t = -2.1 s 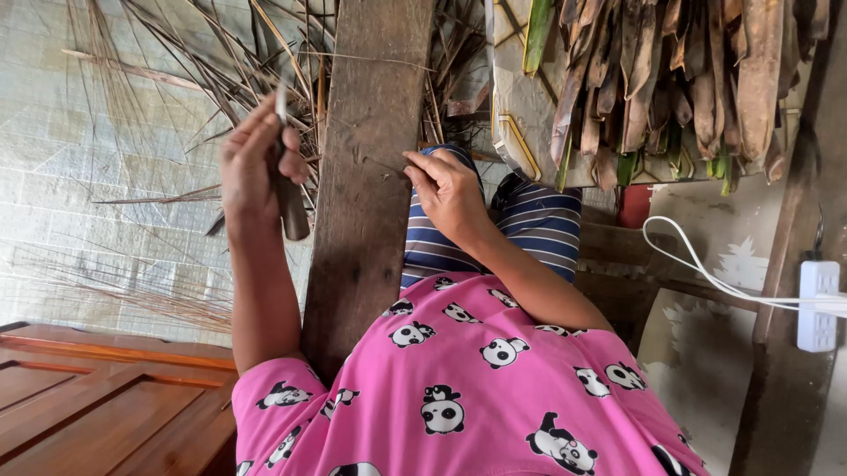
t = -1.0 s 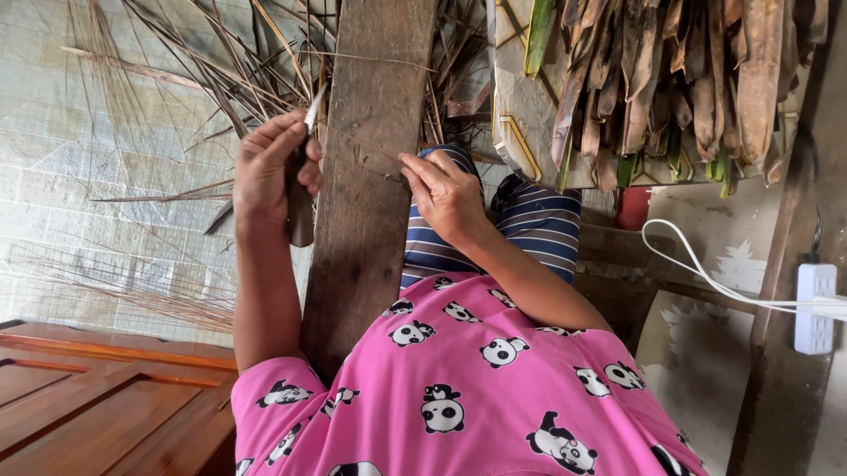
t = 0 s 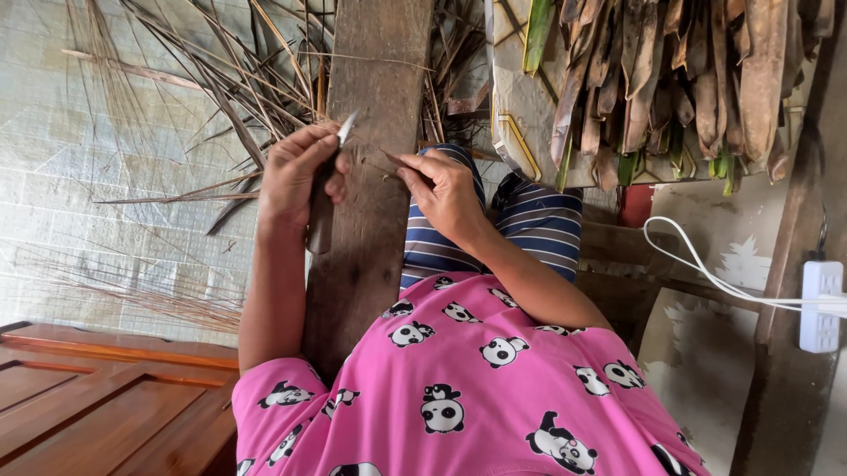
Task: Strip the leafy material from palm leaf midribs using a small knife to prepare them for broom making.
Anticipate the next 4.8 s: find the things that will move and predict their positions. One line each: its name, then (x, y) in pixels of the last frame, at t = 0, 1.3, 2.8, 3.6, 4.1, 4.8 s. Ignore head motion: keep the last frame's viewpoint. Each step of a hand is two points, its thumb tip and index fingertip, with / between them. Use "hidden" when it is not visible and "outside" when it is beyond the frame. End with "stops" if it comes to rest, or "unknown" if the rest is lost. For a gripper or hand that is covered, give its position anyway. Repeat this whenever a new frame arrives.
small knife with wooden handle: (327, 180) (301, 167) (336, 190) (307, 178) (328, 187) (296, 167)
long thin palm midrib: (315, 106) (304, 110) (322, 78) (315, 123) (315, 87) (312, 122)
left hand: (329, 140)/(334, 133) (291, 122)/(297, 115) (345, 154)/(356, 132) (313, 136)/(318, 125) (334, 151)/(347, 131) (287, 126)/(294, 114)
right hand: (402, 171)/(396, 159) (407, 181)/(396, 175) (406, 161)/(396, 165) (414, 183)/(407, 189) (411, 167)/(405, 170) (422, 189)/(412, 191)

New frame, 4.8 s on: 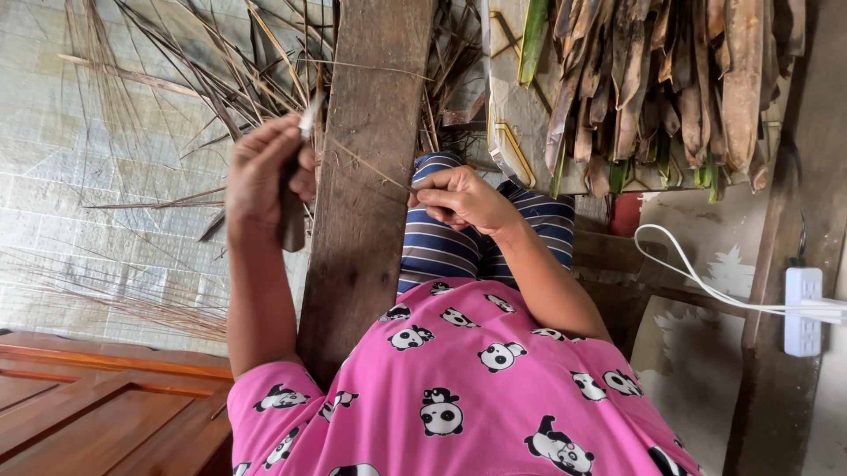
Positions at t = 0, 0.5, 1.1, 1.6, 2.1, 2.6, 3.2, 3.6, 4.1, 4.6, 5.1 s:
small knife with wooden handle: (295, 172) (347, 193) (330, 178) (274, 154) (295, 166) (296, 176) hidden hidden hidden hidden (327, 43)
long thin palm midrib: (312, 128) (313, 92) (315, 109) (331, 82) (338, 68) (350, 49) (375, 28) (390, 25) (387, 22) (396, 22) (408, 21)
thin curved leaf strip: (364, 66) (364, 66) (364, 66) (364, 66) (364, 66) (364, 66) (364, 66) (364, 66) (309, 35) hidden hidden
left hand: (287, 131)/(294, 120) (357, 157)/(368, 132) (331, 140)/(339, 125) (249, 120)/(254, 97) (293, 140)/(284, 111) (287, 134)/(306, 129) (271, 143)/(273, 139) (355, 165)/(326, 74) (296, 37)/(296, 40) (263, 121)/(256, 129) (352, 56)/(342, 42)
right hand: (420, 195)/(410, 197) (408, 163)/(404, 149) (413, 172)/(404, 163) (432, 171)/(423, 160) (439, 148)/(432, 133) (428, 154)/(418, 144) (448, 145)/(435, 132) stops

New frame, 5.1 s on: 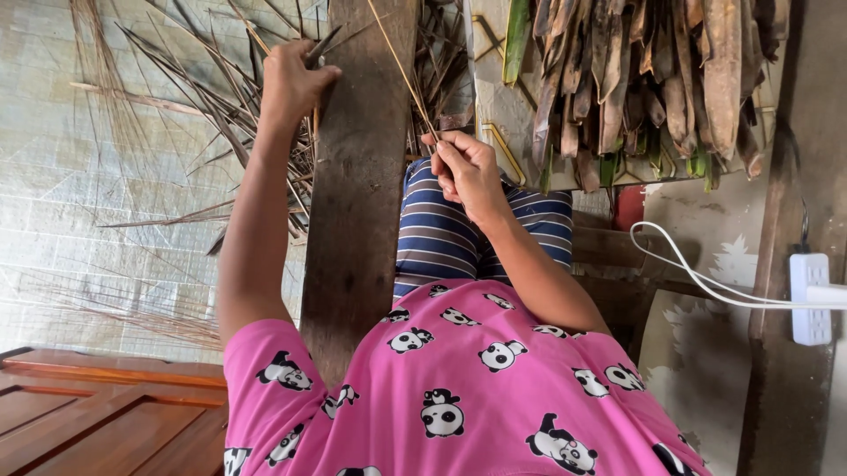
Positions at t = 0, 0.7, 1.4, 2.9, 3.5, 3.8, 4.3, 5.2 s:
small knife with wooden handle: (311, 58) (273, 143) (340, 178) (288, 159) (353, 193) (350, 191) (282, 161) (332, 187)
long thin palm midrib: (384, 32) (363, 30) (307, 84) (295, 101) (306, 79) (300, 87) (258, 97) (295, 93)
left hand: (336, 69)/(326, 56) (272, 112)/(287, 105) (339, 143)/(354, 135) (281, 131)/(289, 112) (362, 160)/(369, 137) (357, 159)/(363, 148) (269, 127)/(272, 113) (334, 147)/(341, 132)
right hand: (438, 146)/(424, 141) (426, 145)/(416, 146) (395, 166)/(378, 165) (391, 185)/(382, 186) (387, 147)/(385, 149) (385, 153)/(385, 161) (392, 182)/(386, 183) (394, 167)/(389, 168)

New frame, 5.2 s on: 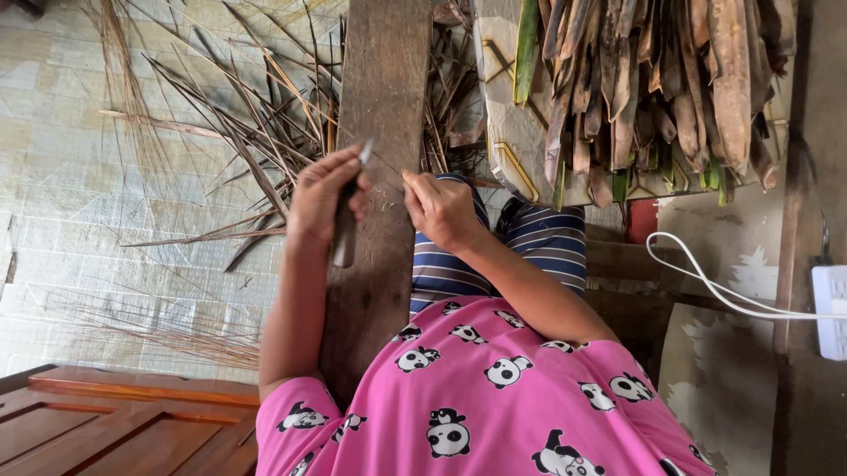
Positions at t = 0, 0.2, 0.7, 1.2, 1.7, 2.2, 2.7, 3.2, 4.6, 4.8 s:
small knife with wooden handle: (349, 200) (315, 180) (368, 212) (321, 187) (367, 212) (297, 175) (363, 215) (297, 179) (359, 208) (358, 214)
long thin palm midrib: (315, 111) (308, 126) (315, 103) (318, 129) (319, 110) (312, 128) (321, 104) (315, 137) (320, 120) (319, 120)
left hand: (352, 161)/(358, 147) (304, 146)/(309, 127) (377, 178)/(383, 166) (316, 150)/(325, 137) (379, 178)/(384, 163) (283, 142)/(290, 122) (373, 184)/(382, 171) (285, 140)/(295, 121) (367, 174)/(375, 166) (372, 178)/(379, 170)
right hand: (410, 180)/(405, 181) (408, 188)/(400, 185) (403, 182)/(399, 187) (411, 201)/(405, 196) (407, 177)/(400, 179) (409, 191)/(403, 188) (403, 183)/(400, 192) (412, 206)/(406, 206) (408, 179)/(404, 193) (403, 182)/(396, 182)

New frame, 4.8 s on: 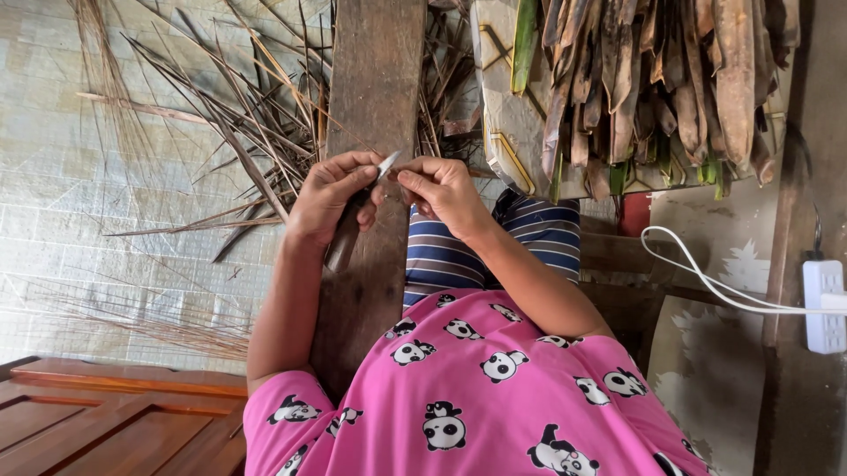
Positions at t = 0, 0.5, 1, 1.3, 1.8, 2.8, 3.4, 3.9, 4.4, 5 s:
small knife with wooden handle: (355, 206) (317, 183) (354, 208) (345, 203) (331, 197) (334, 201) (326, 194) (353, 203) (320, 192) (356, 205)
left hand: (370, 170)/(376, 162) (316, 146)/(323, 136) (368, 172)/(378, 155) (356, 164)/(364, 156) (335, 158)/(345, 138) (338, 157)/(350, 140) (321, 150)/(331, 135) (365, 165)/(371, 157) (311, 149)/(322, 137) (366, 172)/(376, 161)
right hand: (401, 175)/(394, 174) (405, 193)/(396, 196) (404, 170)/(396, 173) (401, 176)/(395, 182) (406, 172)/(396, 175) (410, 170)/(403, 174) (405, 167)/(400, 164) (403, 174)/(398, 167) (418, 171)/(412, 163) (396, 187)/(395, 182)

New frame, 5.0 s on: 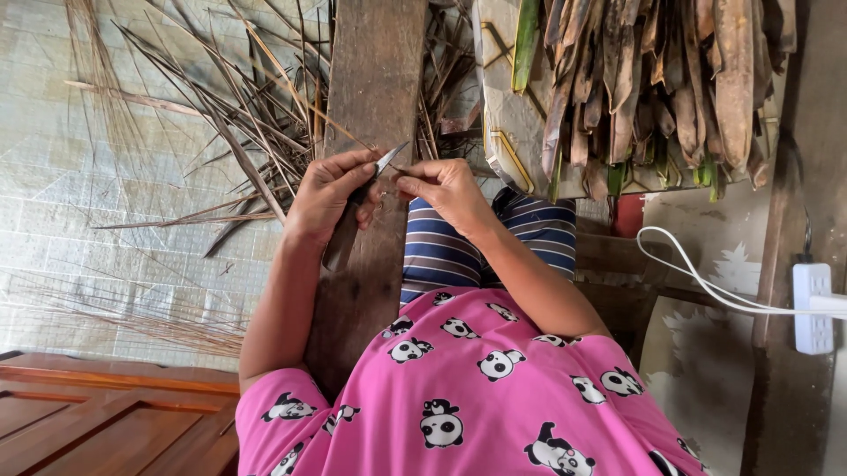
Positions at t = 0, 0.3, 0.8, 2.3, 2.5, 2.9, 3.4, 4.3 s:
small knife with wooden handle: (357, 201) (362, 205) (315, 176) (319, 181) (326, 193) (345, 201) (268, 157) (159, 197)
long thin palm midrib: (315, 111) (316, 94) (313, 116) (313, 116) (317, 94) (317, 102) (317, 124) (344, 159)
left hand: (368, 168)/(378, 158) (376, 170)/(383, 163) (310, 134)/(317, 125) (317, 140)/(325, 130) (324, 150)/(334, 132) (355, 164)/(364, 157) (257, 119)/(268, 100) (133, 140)/(139, 143)
right hand: (398, 184)/(396, 178) (401, 177)/(394, 183) (406, 190)/(395, 194) (403, 182)/(402, 180) (404, 182)/(398, 185) (405, 184)/(397, 193) (420, 203)/(409, 209) (492, 175)/(487, 187)

